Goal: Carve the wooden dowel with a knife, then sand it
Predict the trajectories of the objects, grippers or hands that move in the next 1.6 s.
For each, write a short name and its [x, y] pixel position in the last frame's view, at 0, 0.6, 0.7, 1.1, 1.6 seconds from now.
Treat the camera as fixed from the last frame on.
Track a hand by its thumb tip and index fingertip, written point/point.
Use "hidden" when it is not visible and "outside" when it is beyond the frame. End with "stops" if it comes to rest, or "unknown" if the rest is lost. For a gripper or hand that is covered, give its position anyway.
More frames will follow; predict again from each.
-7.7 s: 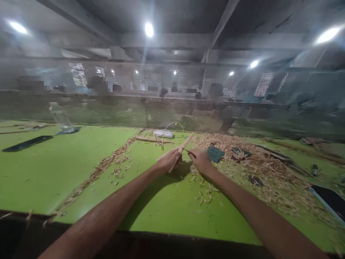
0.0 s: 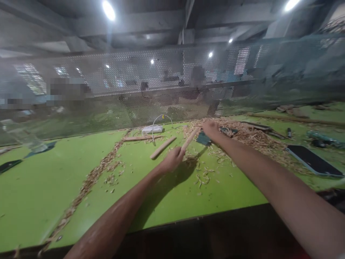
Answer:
pale carved wooden dowel: [184, 147] [177, 144] [176, 143] [174, 140] [163, 138]
small carving knife: [202, 127] [184, 139] [183, 139] [190, 137] [187, 132]
left hand: [186, 148]/[182, 156] [180, 141]/[177, 150] [179, 141]/[177, 150] [175, 140]/[178, 145] [171, 137]/[170, 136]
right hand: [207, 127]/[206, 128] [188, 138]/[188, 140] [187, 138]/[187, 140] [191, 138]/[192, 141] [182, 135]/[185, 140]

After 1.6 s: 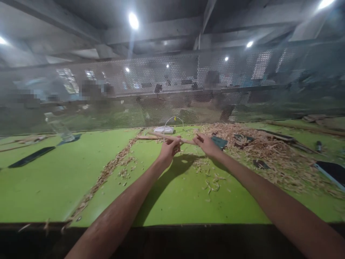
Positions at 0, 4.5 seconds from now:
pale carved wooden dowel: [174, 139] [177, 156]
small carving knife: [198, 136] [190, 142]
left hand: [181, 139]/[181, 138] [190, 143]/[184, 148]

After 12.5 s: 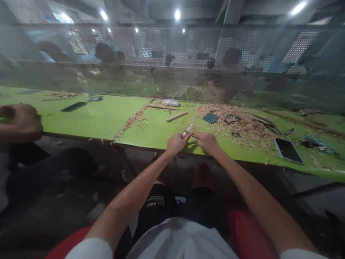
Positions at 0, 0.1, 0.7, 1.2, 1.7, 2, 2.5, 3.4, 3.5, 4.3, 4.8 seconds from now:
pale carved wooden dowel: [182, 138] [181, 138] [183, 138] [182, 137] [178, 136] [178, 146] [178, 152] [176, 162] [175, 162] [171, 160] [169, 164]
small carving knife: [192, 134] [192, 134] [193, 133] [192, 132] [204, 128] [191, 134] [191, 137] [190, 144] [190, 145] [187, 143] [186, 145]
left hand: [192, 133]/[186, 143] [192, 133]/[186, 143] [193, 132]/[186, 142] [193, 131]/[186, 141] [187, 134]/[183, 139] [189, 140]/[186, 143] [186, 147]/[186, 149] [188, 152]/[188, 155] [188, 152]/[187, 156] [184, 152]/[180, 157] [180, 154]/[177, 159]
right hand: [194, 135]/[192, 134] [194, 136]/[192, 134] [195, 135]/[195, 136] [195, 135]/[194, 136] [206, 131]/[204, 131] [194, 136]/[191, 135] [194, 138]/[193, 136] [193, 145]/[191, 146] [192, 145]/[191, 146] [189, 142]/[190, 142] unknown

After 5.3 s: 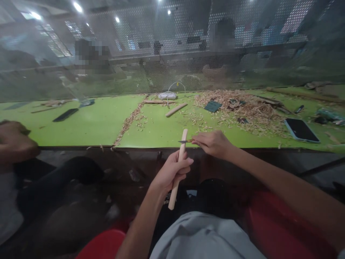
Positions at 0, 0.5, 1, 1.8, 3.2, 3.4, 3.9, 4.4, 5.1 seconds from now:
pale carved wooden dowel: [178, 168] [178, 169] [180, 172] [183, 176] [184, 179] [185, 180] [185, 185] [188, 184] [185, 179]
small carving knife: [190, 141] [190, 140] [196, 140] [210, 126] [195, 153] [196, 152] [215, 126] [199, 152] [197, 152]
left hand: [195, 160]/[181, 159] [196, 167]/[181, 162] [193, 165]/[182, 162] [199, 171]/[185, 167] [201, 175]/[186, 170] [204, 174]/[189, 170] [207, 183]/[190, 177] [209, 177]/[192, 173] [204, 176]/[192, 171]
right hand: [192, 140]/[191, 141] [196, 135]/[195, 134] [199, 140]/[195, 140] [210, 129]/[205, 129] [201, 153]/[197, 152] [201, 152]/[199, 151] [216, 127]/[212, 127] [203, 152]/[201, 150] [202, 152]/[202, 152]

